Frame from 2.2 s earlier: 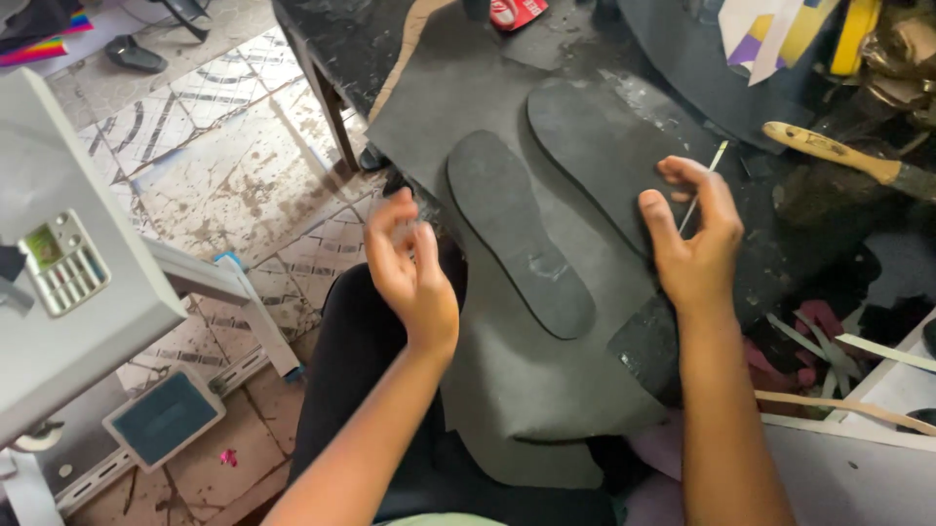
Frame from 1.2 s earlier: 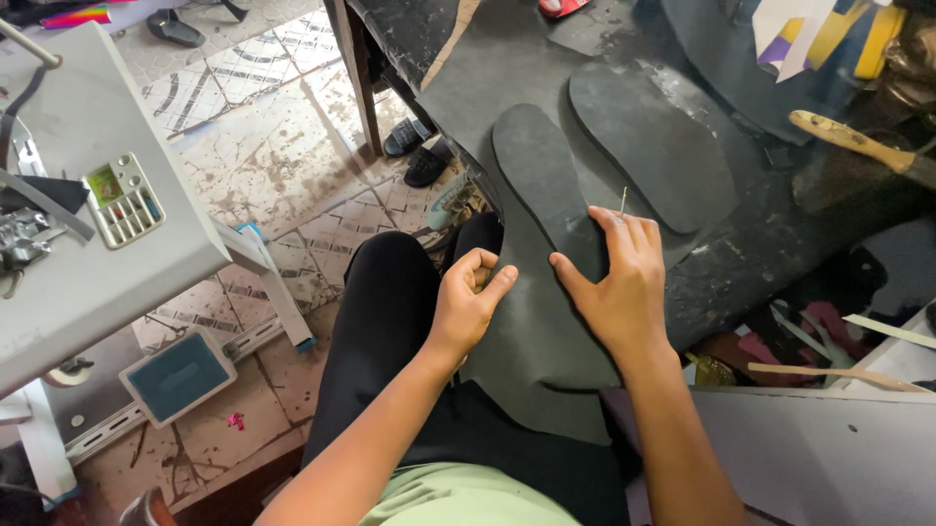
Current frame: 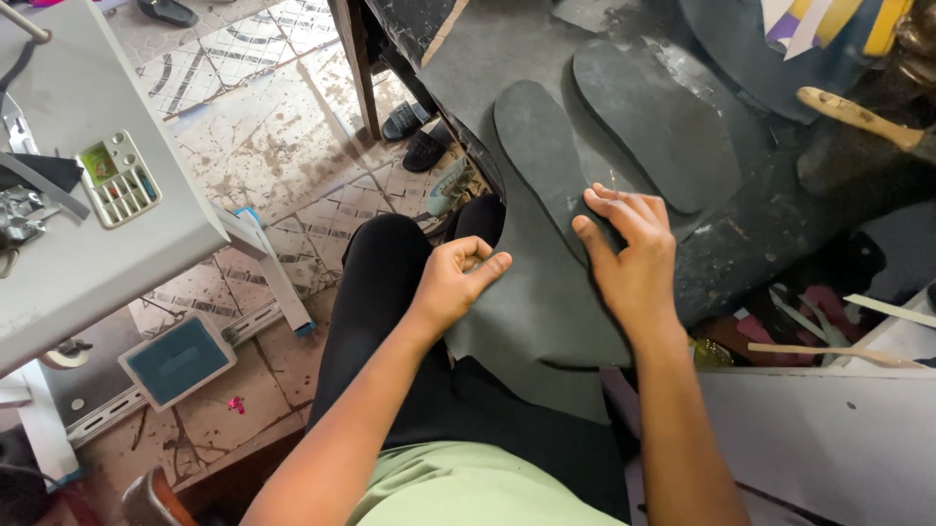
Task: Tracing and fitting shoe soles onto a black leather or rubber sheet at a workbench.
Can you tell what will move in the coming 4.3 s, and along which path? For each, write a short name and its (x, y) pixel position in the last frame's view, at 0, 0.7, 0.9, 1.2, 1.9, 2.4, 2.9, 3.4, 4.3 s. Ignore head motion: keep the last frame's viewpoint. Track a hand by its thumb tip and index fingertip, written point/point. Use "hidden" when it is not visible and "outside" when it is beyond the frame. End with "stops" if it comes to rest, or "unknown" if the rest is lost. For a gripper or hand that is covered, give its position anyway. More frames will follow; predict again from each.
thin metal marking tool: (611, 187) (633, 181) (632, 178) (632, 174) (621, 173) (624, 172) (628, 176) (681, 188) (738, 166)
left hand: (507, 259)/(492, 272) (460, 233)/(455, 218) (499, 182)/(492, 160) (526, 32)/(527, 12) (565, 30)/(567, 23) (617, 46)/(629, 18) (562, 142)/(564, 134) (577, 153)/(573, 133) (585, 126)/(576, 121)
right hand: (567, 229)/(591, 197) (595, 217)/(601, 191) (595, 216)/(601, 190) (598, 212)/(604, 189) (589, 209)/(594, 182) (592, 204)/(595, 183) (592, 207)/(597, 183) (625, 202)/(636, 166) (693, 164)/(718, 137)

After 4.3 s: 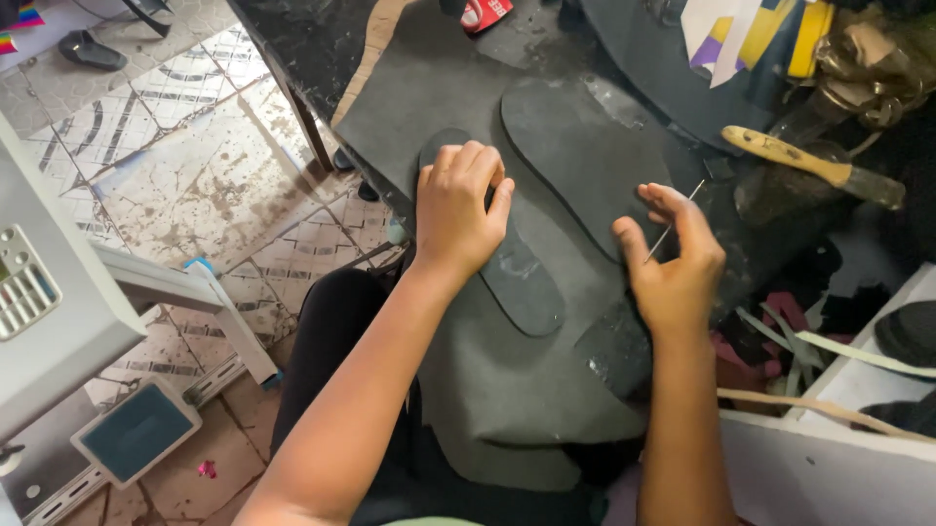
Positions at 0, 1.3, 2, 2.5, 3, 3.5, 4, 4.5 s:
thin metal marking tool: (676, 219) (647, 213) (646, 214) (659, 199) (661, 205) (663, 206) (662, 207) (655, 159)
left hand: (511, 184)/(498, 181) (507, 188)/(492, 172) (502, 178)/(491, 173) (466, 180)/(481, 170) (463, 177)/(471, 171) (465, 176)/(460, 162) (469, 175)/(470, 165) (472, 172)/(473, 167)
right hand: (629, 218)/(651, 188) (582, 240)/(627, 177) (581, 239)/(625, 180) (598, 213)/(638, 163) (603, 214)/(641, 165) (606, 217)/(640, 171) (624, 218)/(630, 188) (584, 223)/(622, 178)

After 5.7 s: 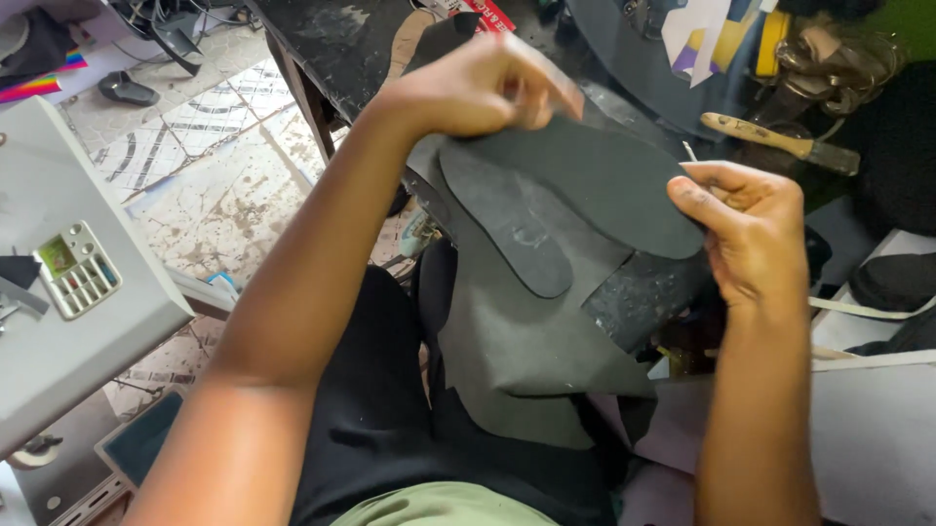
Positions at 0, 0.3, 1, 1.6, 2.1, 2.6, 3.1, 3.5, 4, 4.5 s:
thin metal marking tool: (692, 156) (675, 184) (656, 176) (648, 168) (643, 169) (644, 179) (652, 180) (658, 182) stops
black rubber shoe sole: (592, 175) (601, 159) (580, 168) (578, 167) (566, 162) (564, 161) (573, 168) stops
left hand: (535, 106)/(578, 99) (510, 71)/(508, 41) (488, 141)/(496, 130) (502, 188)/(487, 155) (502, 188)/(487, 153) (501, 188)/(487, 154) (491, 207)/(483, 162) (526, 256)/(476, 172) (524, 272)/(462, 160) (512, 265)/(449, 184)
right hand: (670, 191)/(666, 179) (647, 201)/(657, 184) (618, 210)/(638, 182) (569, 222)/(625, 162) (570, 221)/(618, 162) (571, 218)/(623, 161) (693, 199)/(695, 188) (577, 220)/(634, 159) (584, 222)/(636, 166) (579, 224)/(633, 168)

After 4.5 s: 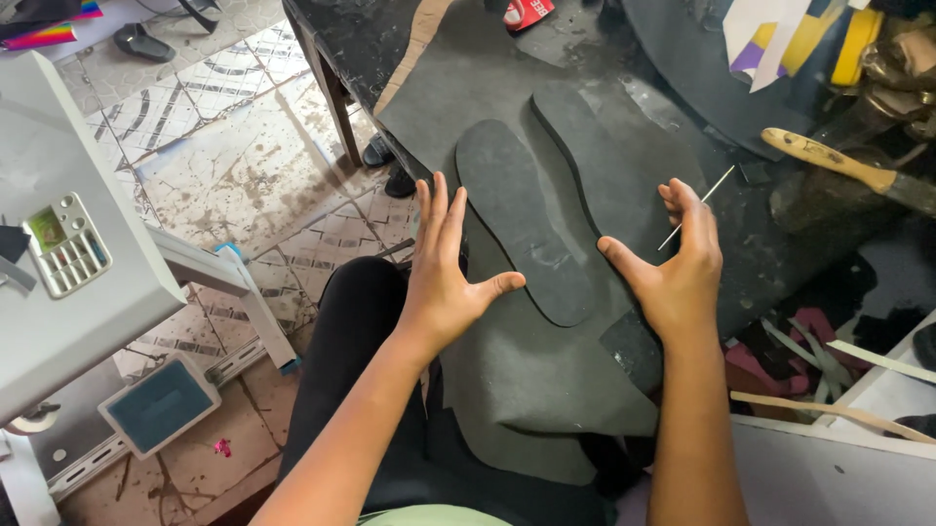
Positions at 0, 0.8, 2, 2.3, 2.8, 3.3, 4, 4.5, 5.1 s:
thin metal marking tool: (696, 207) (696, 207) (702, 207) (713, 207) (825, 244) (728, 208) (698, 204) (697, 202) (731, 204)
left hand: (523, 284)/(458, 188) (526, 285)/(455, 188) (533, 290)/(463, 187) (532, 280)/(462, 177) (532, 276)/(488, 186) (537, 286)/(482, 177) (540, 265)/(505, 204) (542, 231)/(523, 182) (473, 185)/(510, 171)
right hand: (604, 242)/(672, 183) (602, 242)/(670, 183) (610, 237)/(681, 178) (613, 235)/(689, 180) (768, 240)/(783, 223) (660, 217)/(699, 185) (610, 237)/(672, 181) (610, 236)/(668, 182) (660, 219)/(699, 173)

